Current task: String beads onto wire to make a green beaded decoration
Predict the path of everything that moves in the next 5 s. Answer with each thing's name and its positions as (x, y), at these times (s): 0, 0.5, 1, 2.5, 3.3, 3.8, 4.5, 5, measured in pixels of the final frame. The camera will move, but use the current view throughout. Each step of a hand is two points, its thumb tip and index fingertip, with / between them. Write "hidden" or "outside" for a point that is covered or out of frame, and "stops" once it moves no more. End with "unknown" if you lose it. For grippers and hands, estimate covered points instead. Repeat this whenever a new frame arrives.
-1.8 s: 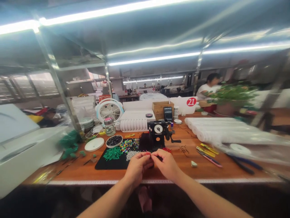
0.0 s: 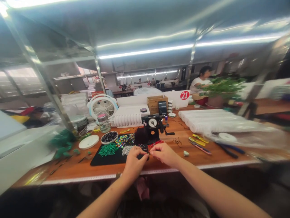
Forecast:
right hand: (151, 152)/(151, 157) (152, 156)/(150, 161) (152, 153)/(152, 159) (152, 153)/(152, 159) (149, 153)/(149, 158) (146, 157)/(147, 160) (149, 155)/(144, 156) (148, 148)/(144, 151)

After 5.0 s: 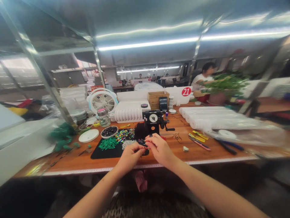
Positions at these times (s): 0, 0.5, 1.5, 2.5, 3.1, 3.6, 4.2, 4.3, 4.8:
thin wire with beads: (145, 146) (144, 147) (147, 142) (155, 143) (155, 158) (146, 190) (148, 167) (148, 170) (146, 174)
left hand: (146, 149)/(148, 152) (146, 149)/(147, 152) (145, 145)/(148, 146) (155, 146)/(151, 151) (159, 160)/(155, 164) (152, 199)/(147, 203) (148, 168)/(145, 171) (149, 169)/(146, 172) (147, 164)/(143, 168)
right hand: (148, 143)/(144, 145) (146, 146)/(143, 148) (148, 139)/(148, 144) (159, 136)/(160, 141) (155, 150)/(154, 155) (150, 185)/(149, 191) (148, 167)/(147, 176) (146, 177)/(147, 184) (141, 189)/(147, 196)

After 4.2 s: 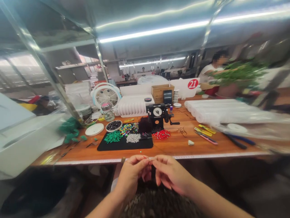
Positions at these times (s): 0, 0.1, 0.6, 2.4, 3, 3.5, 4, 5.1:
thin wire with beads: (151, 160) (151, 162) (149, 166) (163, 168) (159, 187) (151, 176) (151, 174) (149, 184)
blue-handled pliers: (237, 140) (237, 140) (237, 140) (232, 132) (190, 183) (169, 186) (170, 183) (176, 185)
left hand: (151, 161)/(149, 163) (152, 162)/(149, 164) (150, 157)/(146, 161) (172, 175)/(163, 180) (162, 190)/(157, 191) (155, 174)/(150, 183) (154, 177)/(150, 168) (151, 182)/(143, 187)
right hand: (151, 159)/(150, 167) (149, 168)/(150, 175) (144, 180)/(150, 186) (229, 135)/(235, 137) (187, 189)/(201, 201) (170, 193)/(175, 209) (170, 190)/(182, 205) (176, 194)/(188, 207)

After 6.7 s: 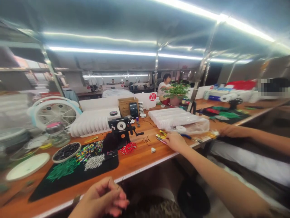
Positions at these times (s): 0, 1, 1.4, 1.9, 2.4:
thin wire with beads: (119, 187) (140, 157) (146, 155) (151, 150) (143, 146)
slim pink tool: (162, 140) (153, 152) (153, 150) (159, 140) (159, 142)
left hand: (126, 185)/(120, 194) (142, 158)/(140, 162) (146, 154)/(145, 158) (152, 147)/(151, 150) (145, 145)/(142, 150)
right hand: (166, 139)/(169, 139) (149, 155)/(151, 166) (150, 155)/(152, 163) (159, 142)/(161, 145) (155, 135)/(157, 134)

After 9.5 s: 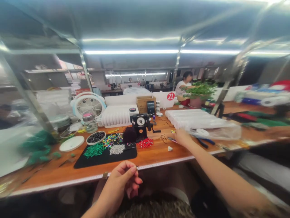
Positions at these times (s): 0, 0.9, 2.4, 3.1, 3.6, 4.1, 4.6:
thin wire with beads: (137, 168) (132, 179) (133, 187) (134, 179) (132, 184) (128, 185) (128, 187)
yellow thread snips: (174, 132) (175, 141) stops
left hand: (138, 165)/(134, 172) (130, 175)/(127, 181) (136, 191)/(136, 196) (131, 185)/(134, 182) (134, 192)/(129, 201) (129, 187)/(126, 196) (128, 190)/(126, 199)
right hand: (174, 132)/(175, 134) (136, 181)/(142, 184) (134, 184)/(138, 191) (138, 174)/(140, 181) (136, 173)/(138, 182) (128, 186)/(126, 188) (128, 187)/(129, 199)

